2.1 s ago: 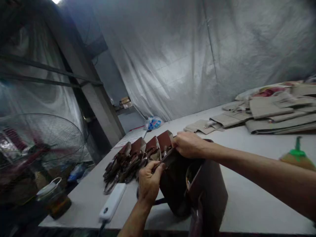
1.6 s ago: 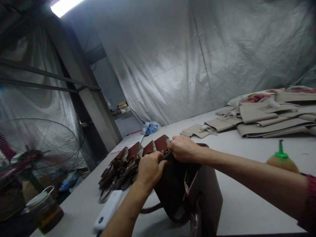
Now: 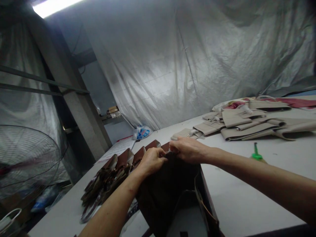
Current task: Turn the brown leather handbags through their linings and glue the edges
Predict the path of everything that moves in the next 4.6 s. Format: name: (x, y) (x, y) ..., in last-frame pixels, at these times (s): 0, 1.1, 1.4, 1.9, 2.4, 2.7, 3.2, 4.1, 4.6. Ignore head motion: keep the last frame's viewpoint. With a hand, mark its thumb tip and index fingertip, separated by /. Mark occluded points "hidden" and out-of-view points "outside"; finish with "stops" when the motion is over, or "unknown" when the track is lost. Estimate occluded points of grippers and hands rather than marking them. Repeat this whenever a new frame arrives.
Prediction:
brown leather handbag: (174, 197) (174, 193) (172, 195) (186, 187) (188, 186) (187, 185) (186, 185) (194, 188) (194, 189)
left hand: (166, 160)/(167, 159) (174, 157)/(173, 154) (165, 156)/(165, 156) (160, 161)/(162, 148) (168, 149)/(167, 152) (163, 151)/(162, 154) (162, 150)/(163, 153) (164, 158)/(164, 154) (165, 158)/(166, 153)
right hand: (179, 155)/(172, 151) (177, 150)/(176, 149) (187, 144)/(188, 146) (192, 164)/(184, 152) (192, 159)/(188, 154) (193, 152)/(190, 147) (189, 147)/(186, 146) (178, 148)/(178, 150) (171, 151)/(168, 150)

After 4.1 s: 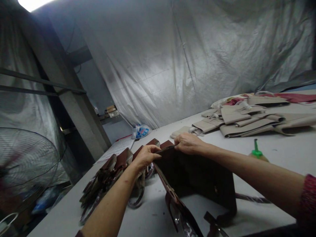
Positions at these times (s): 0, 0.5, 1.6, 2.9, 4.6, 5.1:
brown leather handbag: (194, 188) (194, 189) (193, 184) (193, 189) (205, 177) (152, 142)
left hand: (162, 157)/(163, 153) (164, 157)/(165, 153) (162, 153)/(162, 155) (160, 155)/(159, 160) (160, 161)/(158, 157) (164, 195)/(167, 190)
right hand: (177, 147)/(176, 149) (169, 150)/(167, 149) (172, 143)/(171, 142) (165, 154)/(162, 155) (232, 182)/(240, 183) unknown

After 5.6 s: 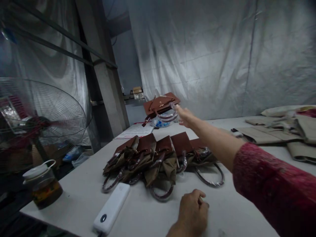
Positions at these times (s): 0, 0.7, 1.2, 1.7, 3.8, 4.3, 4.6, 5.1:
brown leather handbag: (161, 107) (157, 128) stops
brown leather handbag: (203, 154) (203, 154) (226, 162) (299, 186) (288, 229) (275, 219) (279, 216) outside
left hand: (206, 206)/(207, 199) (209, 205)/(212, 206) (208, 204)/(212, 207) (192, 183)/(191, 189) outside/(247, 226) (197, 205)/(200, 176) (200, 212)/(205, 177) (242, 192)/(221, 165)
right hand: (170, 112)/(172, 112) (230, 167)/(231, 169) unknown

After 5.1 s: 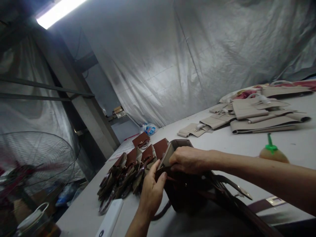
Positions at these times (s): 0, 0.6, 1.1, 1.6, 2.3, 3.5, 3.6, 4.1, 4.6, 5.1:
brown leather handbag: (190, 184) (187, 183) (188, 186) (189, 187) (192, 193) (189, 190) (189, 191) (189, 192) (190, 193) (195, 196)
left hand: (164, 172)/(160, 160) (165, 170)/(165, 159) (165, 167)/(166, 161) (157, 167)/(159, 169) (160, 172)/(163, 172) (171, 166)/(171, 171) (170, 166)/(171, 171) (168, 168)/(168, 171) (175, 153)/(173, 157) (177, 158)/(178, 157)
right hand: (174, 169)/(177, 172) (168, 162)/(171, 164) (167, 163)/(169, 165) (179, 155)/(179, 158) (175, 151)/(174, 153) (180, 146)/(179, 148) (180, 147)/(178, 148) (179, 148)/(180, 149) (182, 148)/(178, 148) (185, 147)/(181, 147)

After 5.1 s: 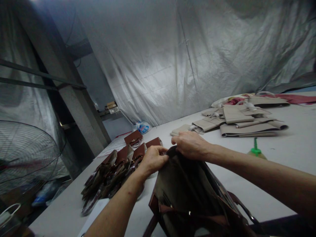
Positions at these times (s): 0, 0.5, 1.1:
brown leather handbag: (187, 196) (188, 198) (174, 170)
left hand: (170, 157)/(172, 156) (173, 158)/(171, 157) (145, 145)/(146, 148)
right hand: (179, 146)/(176, 146) (177, 149)/(176, 149) (183, 138)/(180, 136)

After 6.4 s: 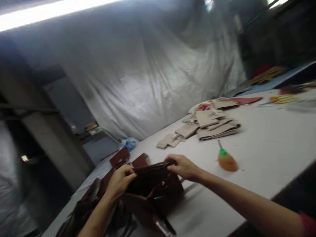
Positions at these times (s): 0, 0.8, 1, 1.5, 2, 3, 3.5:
brown leather handbag: (153, 191) (148, 197) (147, 198) (147, 197) (147, 198) (152, 195) (152, 196)
right hand: (165, 171)/(159, 169) (159, 170)/(157, 165) (156, 170)/(154, 167) (155, 165)/(154, 165) (153, 164)/(152, 166) (141, 170)/(139, 172) (142, 170)/(139, 172)

